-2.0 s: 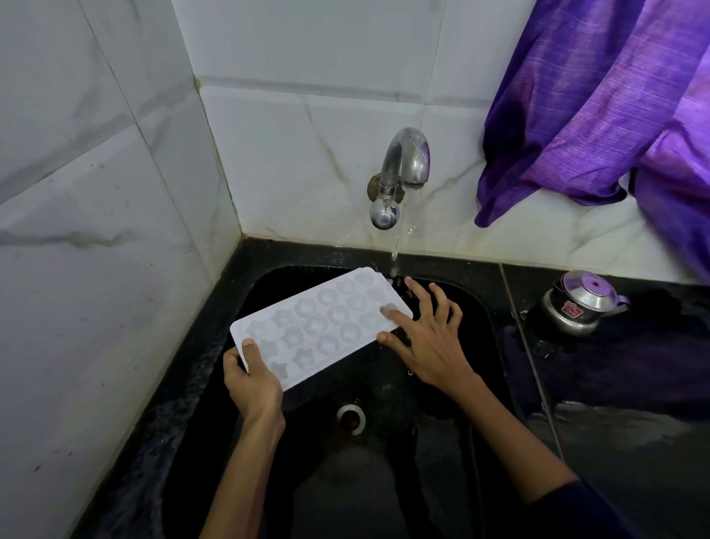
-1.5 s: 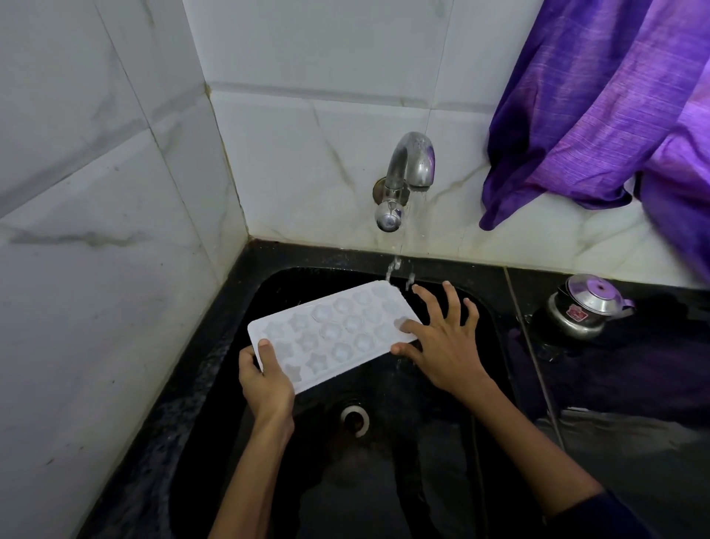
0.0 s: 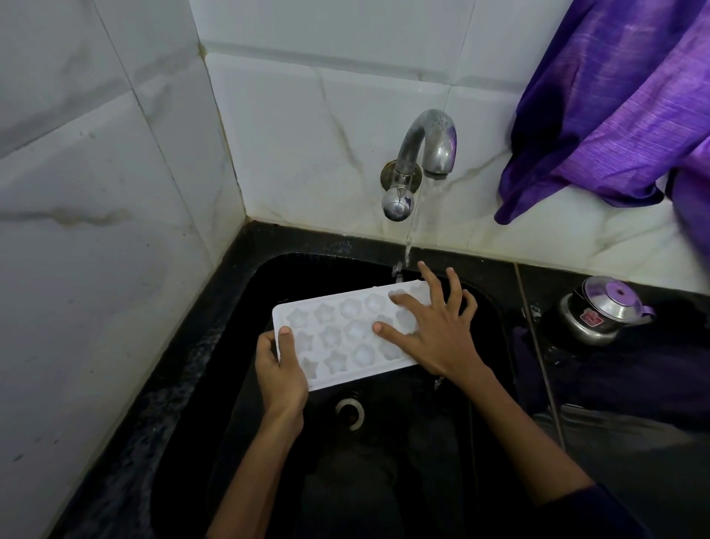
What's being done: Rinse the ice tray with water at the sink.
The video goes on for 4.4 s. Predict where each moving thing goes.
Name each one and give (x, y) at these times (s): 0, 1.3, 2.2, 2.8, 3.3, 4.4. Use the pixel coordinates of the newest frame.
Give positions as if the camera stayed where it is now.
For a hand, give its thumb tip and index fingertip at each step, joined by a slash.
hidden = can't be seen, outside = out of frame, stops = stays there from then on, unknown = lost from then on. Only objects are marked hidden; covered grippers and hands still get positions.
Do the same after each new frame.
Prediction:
white plastic ice tray: (359, 333) (360, 325) (351, 326) (351, 333) (352, 332) (353, 314)
right hand: (378, 323)/(389, 299) (366, 310)/(388, 290) (372, 359)/(388, 306) (365, 367)/(394, 317) (369, 368)/(395, 318) (391, 339)/(402, 315)

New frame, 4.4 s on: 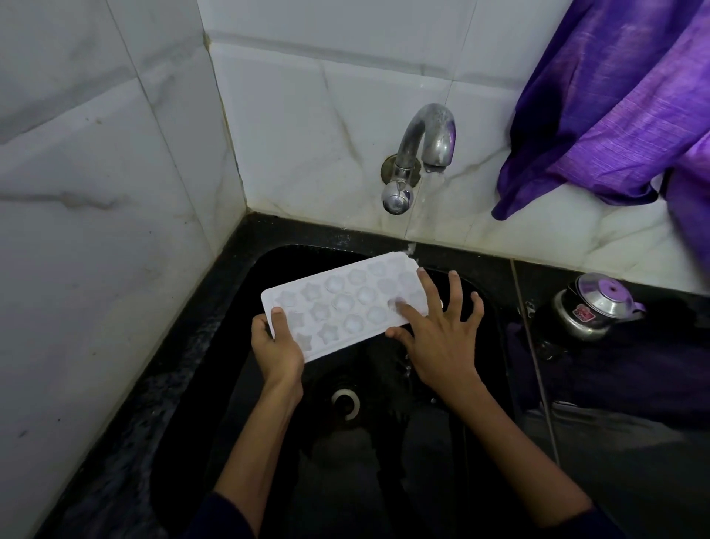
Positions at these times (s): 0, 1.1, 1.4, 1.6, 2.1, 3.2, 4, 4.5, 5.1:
white plastic ice tray: (351, 304) (376, 317) (376, 319) (381, 318) (374, 317) (377, 304) (372, 297) (369, 289) (374, 284)
left hand: (273, 306)/(285, 318) (298, 304)/(308, 314) (299, 302)/(309, 311) (302, 304)/(312, 313) (296, 296)/(306, 306) (300, 288)/(309, 299) (296, 284)/(303, 296) stops
right hand: (387, 330)/(399, 307) (388, 331)/(407, 305) (370, 310)/(381, 295) (367, 311)/(382, 292) (366, 309)/(382, 294) (373, 345)/(385, 295) (371, 337)/(383, 293) (374, 329)/(394, 281) (386, 312)/(394, 293)

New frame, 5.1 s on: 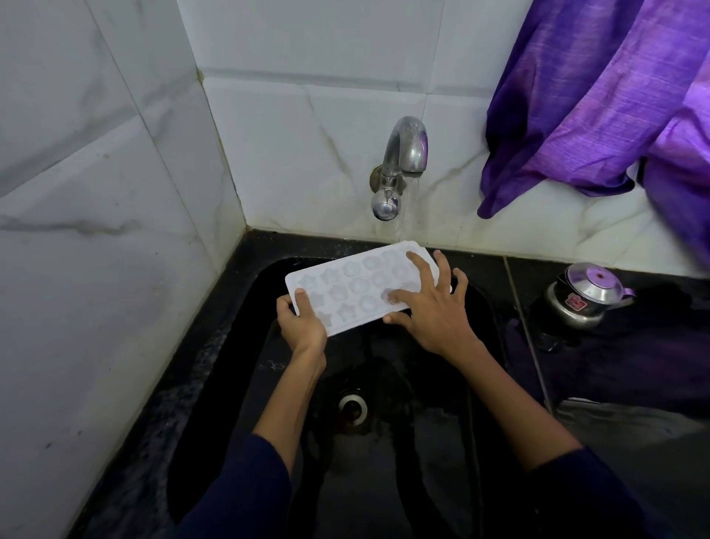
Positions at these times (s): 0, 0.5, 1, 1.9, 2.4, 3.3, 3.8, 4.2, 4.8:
white plastic ice tray: (368, 288) (367, 293) (386, 306) (400, 308) (395, 308) (393, 305) (390, 307) (385, 299) (394, 307)
left hand: (296, 289)/(303, 301) (295, 291)/(304, 302) (315, 294)/(323, 305) (325, 289)/(332, 297) (318, 292)/(325, 300) (323, 289)/(329, 298) (316, 292)/(324, 300) (313, 289)/(321, 297) (325, 291)/(332, 300)
right hand: (382, 314)/(388, 295) (384, 314)/(382, 304) (401, 344)/(402, 329) (361, 309)/(377, 289) (361, 308)/(378, 289) (365, 338)/(378, 299) (360, 340)/(375, 305) (365, 332)/(373, 317) (379, 338)/(385, 328)

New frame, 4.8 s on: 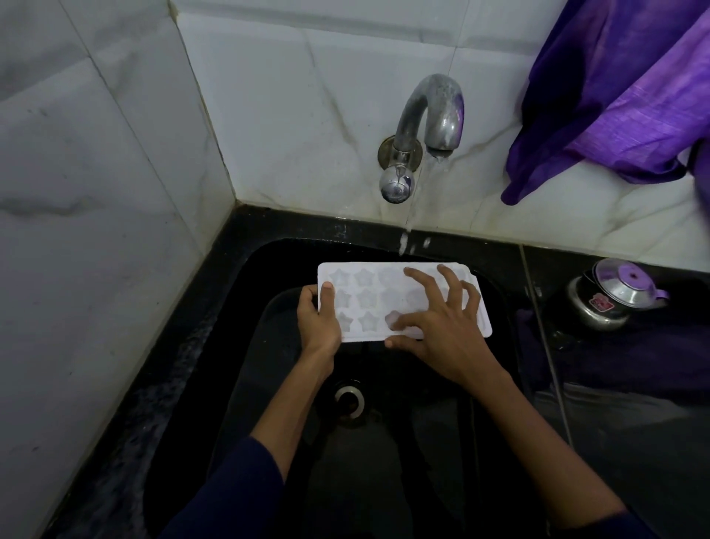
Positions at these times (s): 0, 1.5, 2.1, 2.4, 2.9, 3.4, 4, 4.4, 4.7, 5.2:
white plastic ice tray: (402, 301) (426, 317) (414, 309) (412, 303) (425, 302) (425, 298) (419, 291) (421, 294) (427, 303) (443, 314)
left hand: (324, 281)/(331, 291) (341, 295)/(355, 310) (327, 290)/(345, 300) (326, 287)/(346, 293) (337, 281)/(356, 287) (338, 276)/(356, 285) (332, 277)/(351, 283) (333, 279)/(352, 285) (339, 285)/(357, 290) (354, 291)/(375, 300)
right hand: (384, 338)/(391, 324) (361, 317)/(377, 294) (363, 333)/(376, 296) (362, 352)/(370, 294) (370, 347)/(381, 298) (368, 340)/(380, 292) (369, 331)/(381, 317) (376, 333)/(384, 319) (377, 341)/(387, 327) (360, 303)/(372, 285)

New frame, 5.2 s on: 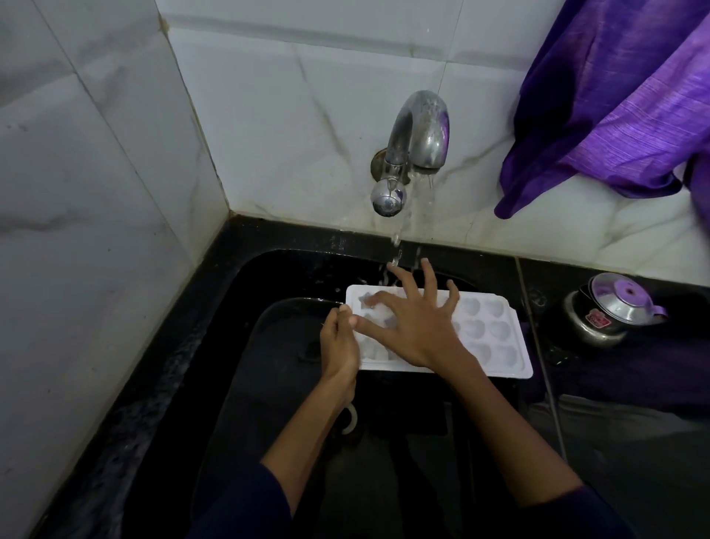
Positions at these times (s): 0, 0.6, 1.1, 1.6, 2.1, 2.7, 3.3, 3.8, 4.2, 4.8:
white plastic ice tray: (435, 330) (432, 333) (417, 323) (423, 324) (418, 323) (411, 327) (405, 324) (378, 321) (365, 323) (365, 318)
left hand: (345, 306)/(366, 315) (341, 307)/(362, 318) (331, 302)/(348, 309) (334, 303)/(353, 312) (330, 304)/(351, 311) (321, 310)/(342, 320) (310, 312)/(333, 319) (288, 299)/(307, 305) (275, 296)/(295, 302) (280, 291)/(298, 297)
right hand: (349, 320)/(363, 300) (338, 309)/(358, 305) (360, 370)/(357, 317) (338, 363)/(353, 318) (341, 366)/(353, 348) (341, 380)/(348, 360) (336, 390)/(347, 377) (413, 305)/(396, 304) (373, 166)/(375, 191) (366, 191)/(370, 189)

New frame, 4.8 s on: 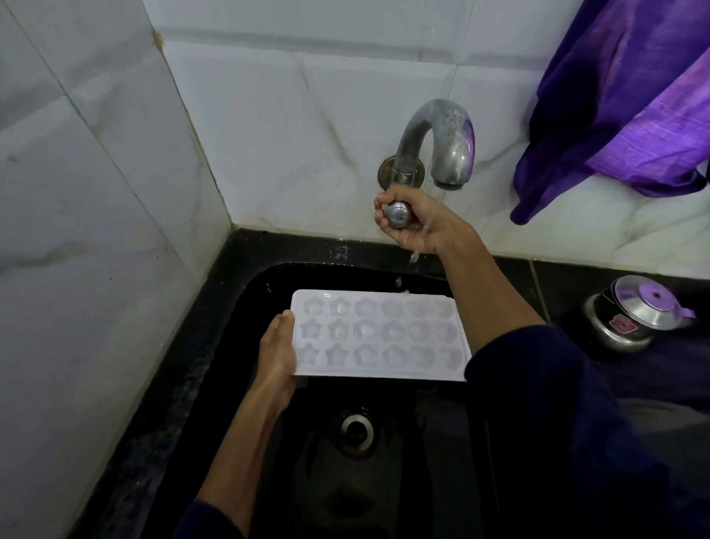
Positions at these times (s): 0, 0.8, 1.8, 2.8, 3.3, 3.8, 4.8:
white plastic ice tray: (379, 335) (382, 340) (377, 412) (390, 476) (384, 501) (379, 533) (370, 532)
left hand: (290, 311)/(309, 316) (290, 312)/(310, 316) (283, 382)/(298, 398) (260, 464)/(262, 492) (258, 490)/(268, 512) (254, 512)/outside (243, 512)/outside
right hand: (376, 203)/(380, 201) (452, 257)/(447, 274) (473, 425)/(471, 409) (509, 493)/(529, 507) (509, 500)/outside (513, 528)/outside outside

